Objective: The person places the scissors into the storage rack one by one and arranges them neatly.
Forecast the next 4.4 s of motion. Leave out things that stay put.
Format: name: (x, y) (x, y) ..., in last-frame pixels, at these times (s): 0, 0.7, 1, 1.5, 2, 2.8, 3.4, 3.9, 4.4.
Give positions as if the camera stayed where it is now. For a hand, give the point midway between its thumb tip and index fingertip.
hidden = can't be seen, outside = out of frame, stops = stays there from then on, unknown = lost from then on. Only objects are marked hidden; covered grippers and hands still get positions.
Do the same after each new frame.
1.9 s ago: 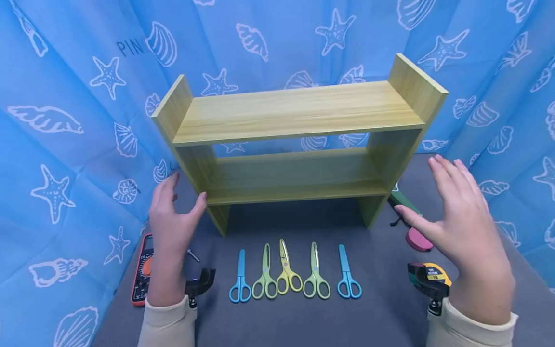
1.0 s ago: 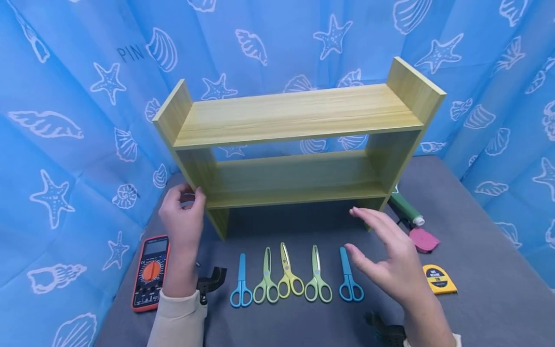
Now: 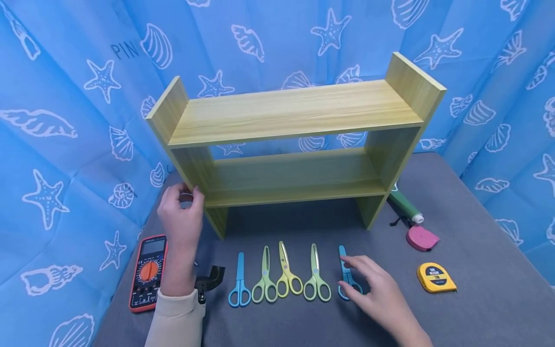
blue scissors: (347, 276) (347, 276) (355, 272) (376, 247) (404, 191) (340, 77) (240, 58) (192, 96) (186, 119)
right hand: (345, 271) (362, 290) (369, 284) (397, 259) (431, 204) (365, 79) (262, 63) (211, 103) (209, 118)

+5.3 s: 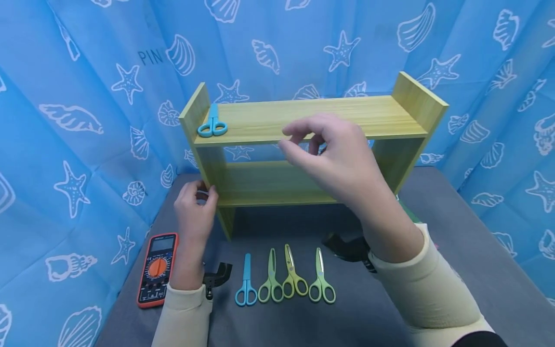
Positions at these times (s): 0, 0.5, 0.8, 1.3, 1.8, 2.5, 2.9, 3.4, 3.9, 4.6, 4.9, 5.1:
light green scissors: (321, 279) (321, 279) (321, 279) (321, 279) (321, 278) (327, 276) (341, 259) (357, 232) (353, 167) (289, 81) (253, 91) (246, 105)
right hand: (289, 141) (320, 197) (328, 230) (326, 270) (333, 285) (346, 287) (358, 271) (380, 245) (377, 182) (314, 95) (280, 99) (269, 106)

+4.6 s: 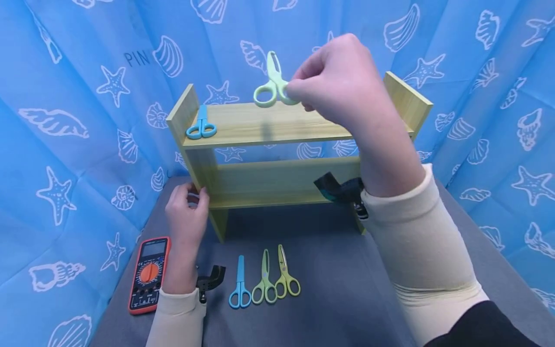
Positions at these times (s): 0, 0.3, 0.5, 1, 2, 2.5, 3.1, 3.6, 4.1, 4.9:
light green scissors: (277, 82) (242, 92) (235, 106) (229, 121) stops
yellow scissors: (285, 276) (285, 276) (285, 276) (285, 276) (285, 276) (285, 276) (285, 276) (285, 276) (286, 276) (316, 253)
right hand: (301, 95) (268, 99) (257, 106) (256, 115) (307, 152) (310, 208) (310, 249) (304, 269) (303, 286) (333, 262)

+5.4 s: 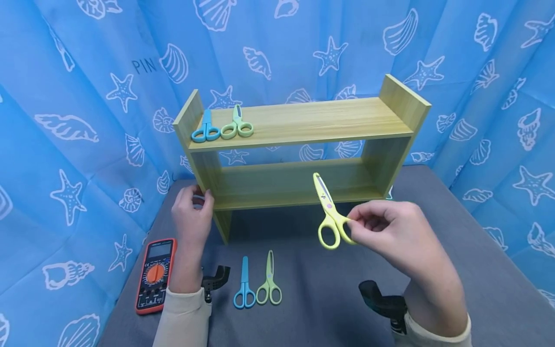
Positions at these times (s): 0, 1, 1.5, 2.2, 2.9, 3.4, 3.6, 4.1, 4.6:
yellow scissors: (332, 216) (278, 115) (271, 123) stops
right hand: (352, 226) (304, 122) (293, 121) (322, 153) (299, 224) (293, 255) (290, 264) (279, 281) (285, 291)

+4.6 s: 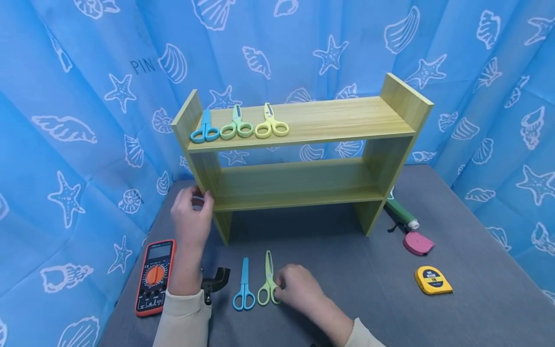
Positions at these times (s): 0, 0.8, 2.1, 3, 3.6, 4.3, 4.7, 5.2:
light green scissors: (270, 281) (300, 278) (360, 186) (307, 117) (306, 123) stops
right hand: (286, 293) (321, 285) (382, 197) (328, 125) (335, 122) (348, 187) (311, 239) (282, 274)

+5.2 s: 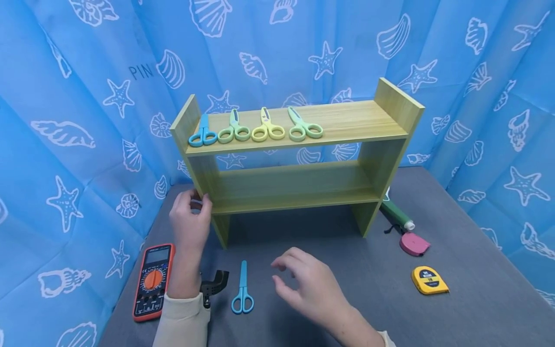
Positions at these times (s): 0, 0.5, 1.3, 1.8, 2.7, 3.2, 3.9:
blue scissors: (243, 289) (243, 289) (243, 288) (256, 286) (325, 243) (364, 182) (340, 117)
right hand: (279, 274) (258, 285) (257, 298) (275, 296) (345, 254) (382, 196) (356, 119)

